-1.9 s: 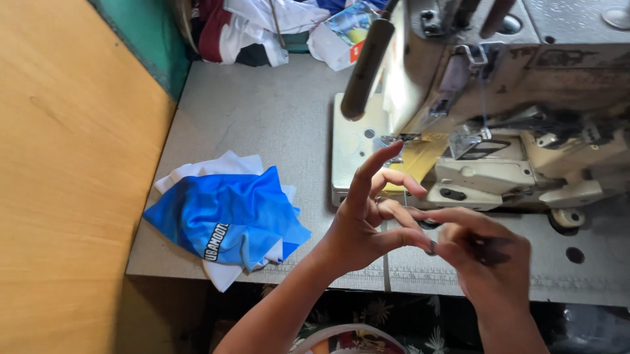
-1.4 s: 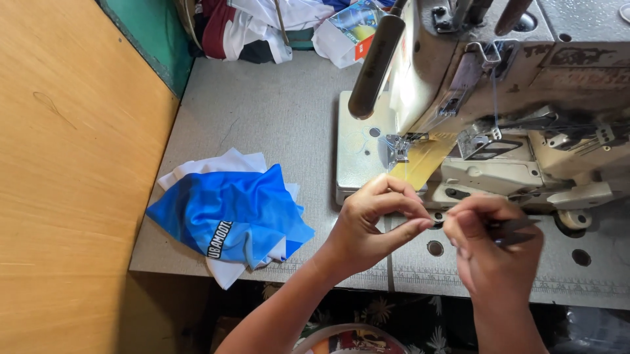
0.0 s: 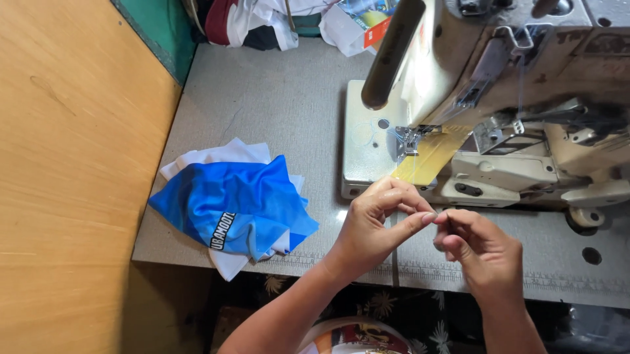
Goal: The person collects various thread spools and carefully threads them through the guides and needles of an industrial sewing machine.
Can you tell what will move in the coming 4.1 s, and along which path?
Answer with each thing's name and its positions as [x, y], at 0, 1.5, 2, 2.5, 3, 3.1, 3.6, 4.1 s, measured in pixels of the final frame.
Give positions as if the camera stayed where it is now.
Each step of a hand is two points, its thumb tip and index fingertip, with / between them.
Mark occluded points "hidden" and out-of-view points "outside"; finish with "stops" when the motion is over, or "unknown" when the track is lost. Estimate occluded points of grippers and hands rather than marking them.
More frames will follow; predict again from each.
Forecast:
blue thread snips: [459, 236] [470, 226] stops
light blue sewing thread: [436, 214] [434, 163] [409, 142] hidden hidden hidden hidden hidden
left hand: [432, 217]/[431, 214] [401, 183]/[402, 183] [404, 134]/[410, 129] [410, 133]/[406, 122] [405, 139]/[404, 132] [404, 138]/[403, 132] [401, 127]/[407, 127] [402, 133]/[404, 127]
right hand: [448, 237]/[441, 217] [434, 196]/[434, 200] [419, 149]/[424, 146] [421, 151]/[423, 152] [419, 137]/[430, 159] [418, 137]/[428, 159] [418, 142]/[427, 157] [420, 139]/[427, 150]

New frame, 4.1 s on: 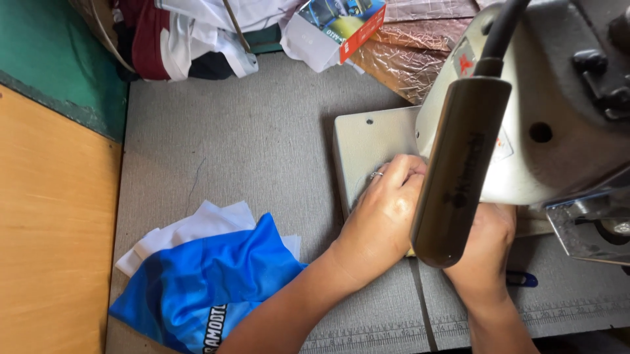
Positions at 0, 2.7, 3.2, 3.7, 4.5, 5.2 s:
blue thread snips: [516, 279] [516, 279] [516, 279] [516, 279] [516, 204] [488, 190]
left hand: [424, 198]/[426, 190] [415, 210]/[398, 171] [417, 211]/[399, 171] [436, 197]/[408, 155] [429, 243]/[386, 185] [397, 252]/[361, 201]

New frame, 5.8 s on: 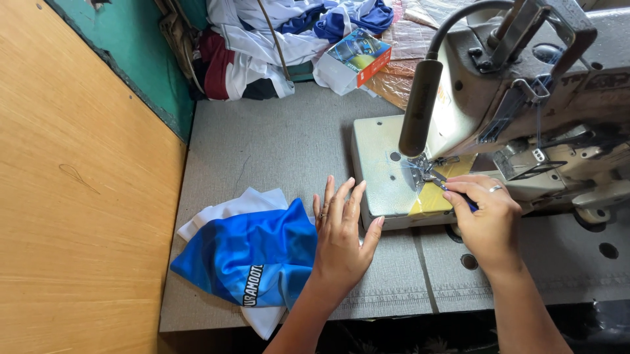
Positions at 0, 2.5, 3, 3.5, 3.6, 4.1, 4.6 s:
blue thread snips: [448, 187] [522, 239] stops
bunch of blue and white fabric pieces: [250, 254] [208, 188] [236, 187] [237, 193] [231, 195] [246, 206] [267, 224]
light blue sewing thread: [411, 167] [388, 157] stops
left hand: [378, 218]/[363, 184] [144, 201]/[143, 195] [281, 208]/[272, 204] [193, 189]/[203, 180] [185, 193]/[191, 190] [128, 179]/[107, 148] [216, 269]/[213, 258]

